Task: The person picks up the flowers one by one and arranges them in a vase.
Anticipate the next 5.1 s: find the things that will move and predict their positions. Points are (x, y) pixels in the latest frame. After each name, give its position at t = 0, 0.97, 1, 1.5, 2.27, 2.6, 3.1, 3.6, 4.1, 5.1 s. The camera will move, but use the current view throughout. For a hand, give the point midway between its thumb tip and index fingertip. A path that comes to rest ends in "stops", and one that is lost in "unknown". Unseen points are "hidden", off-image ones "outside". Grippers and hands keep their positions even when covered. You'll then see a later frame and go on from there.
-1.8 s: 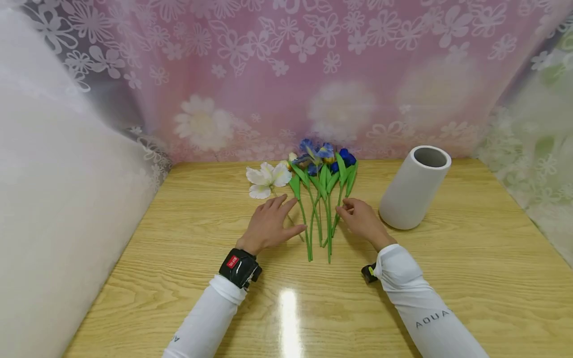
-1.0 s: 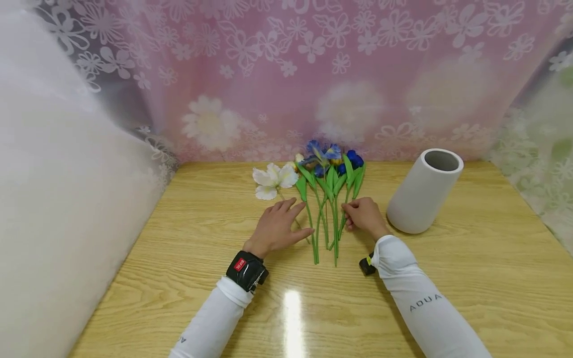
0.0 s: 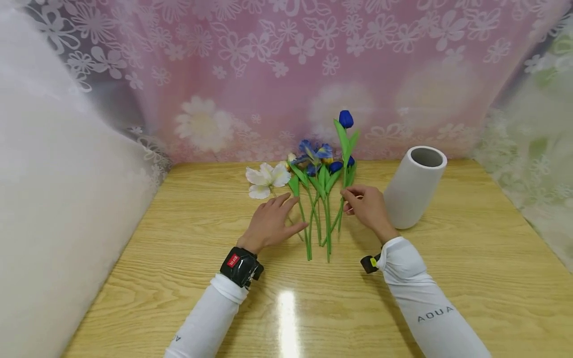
blue tulip: (346, 151) (384, 92) (388, 91) (449, 71) (516, 67) (505, 75) (477, 78) (463, 117) (431, 138) (431, 138)
left hand: (307, 211) (323, 191) (324, 190) (340, 183) (362, 176) (363, 181) (359, 185) (352, 190) (345, 194) (315, 201)
right hand: (344, 191) (377, 154) (380, 152) (413, 133) (461, 113) (453, 128) (446, 138) (443, 146) (428, 154) (348, 188)

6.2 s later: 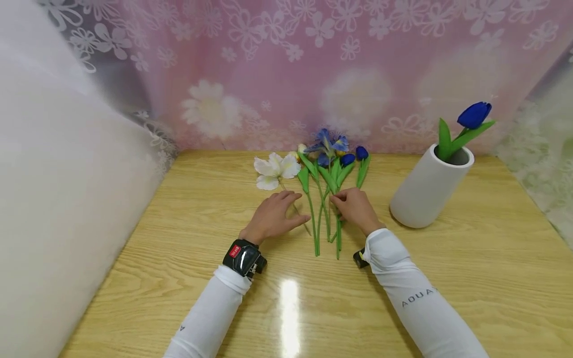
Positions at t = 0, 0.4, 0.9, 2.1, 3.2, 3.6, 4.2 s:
blue iris: (329, 147) (331, 147) (331, 147) (362, 74) (421, 35) (468, 29) (447, 125)
left hand: (309, 206) (309, 206) (309, 205) (335, 191) (351, 182) (356, 184) (354, 189)
right hand: (333, 198) (333, 199) (335, 199) (375, 152) (438, 116) (458, 125) (473, 146)

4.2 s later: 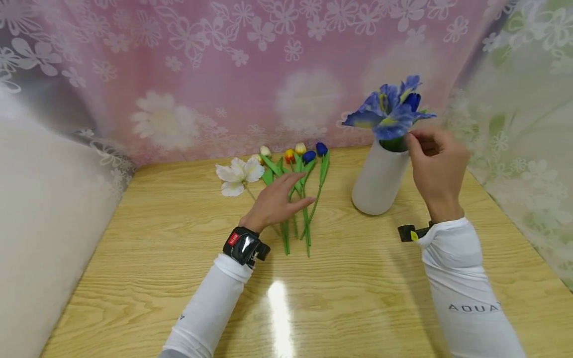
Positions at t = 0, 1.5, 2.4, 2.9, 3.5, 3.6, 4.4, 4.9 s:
pale yellow tulip: (301, 157) (301, 157) (301, 157) (295, 166) (279, 146) (275, 144) (282, 126) (308, 99)
left hand: (314, 186) (282, 194) (273, 200) (272, 199) (276, 193) (276, 190) (283, 180) (287, 176)
right hand: (411, 135) (309, 197) (307, 199) (309, 197) (304, 187) (303, 185) (319, 162) (344, 138)

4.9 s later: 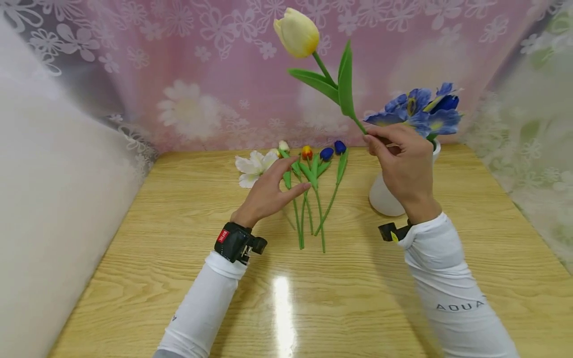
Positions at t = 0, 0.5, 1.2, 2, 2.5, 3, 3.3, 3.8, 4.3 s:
pale yellow tulip: (338, 93) (382, 56) (440, 59) (426, 97) stops
left hand: (308, 171) (310, 168) (315, 173) (319, 179) (309, 183) (294, 186) (290, 188) (287, 193) (281, 195)
right hand: (370, 135) (402, 109) (429, 116) (426, 154) (380, 171) (347, 185) (336, 192) (326, 198) (320, 199)

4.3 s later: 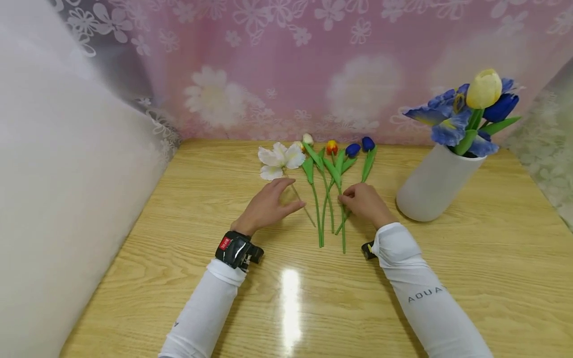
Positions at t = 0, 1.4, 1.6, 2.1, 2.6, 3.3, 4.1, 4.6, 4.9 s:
yellow-orange tulip: (338, 174) (349, 121) (356, 112) (397, 74) (424, 57) (453, 55) (532, 106) (505, 126) (505, 126)
left hand: (304, 191) (319, 174) (320, 174) (324, 172) (329, 170) (333, 173) (336, 181) (336, 185) (330, 187)
right hand: (343, 198) (385, 161) (399, 151) (433, 122) (456, 105) (476, 103) (491, 143) (451, 187) (419, 201)

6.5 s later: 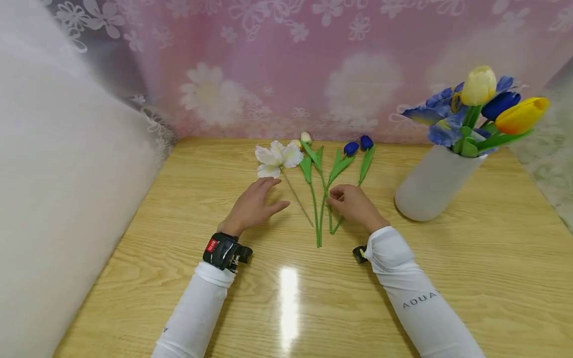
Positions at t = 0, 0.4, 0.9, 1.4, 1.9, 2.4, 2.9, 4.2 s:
white tulip: (317, 160) (317, 161) (318, 162) (322, 125) (329, 97) (343, 80) (372, 62) (489, 80)
left hand: (289, 191) (287, 192) (286, 189) (292, 182) (296, 178) (301, 178) (302, 178) (313, 187)
right hand: (332, 197) (328, 194) (331, 195) (347, 174) (371, 153) (409, 123) (438, 104) (491, 130)

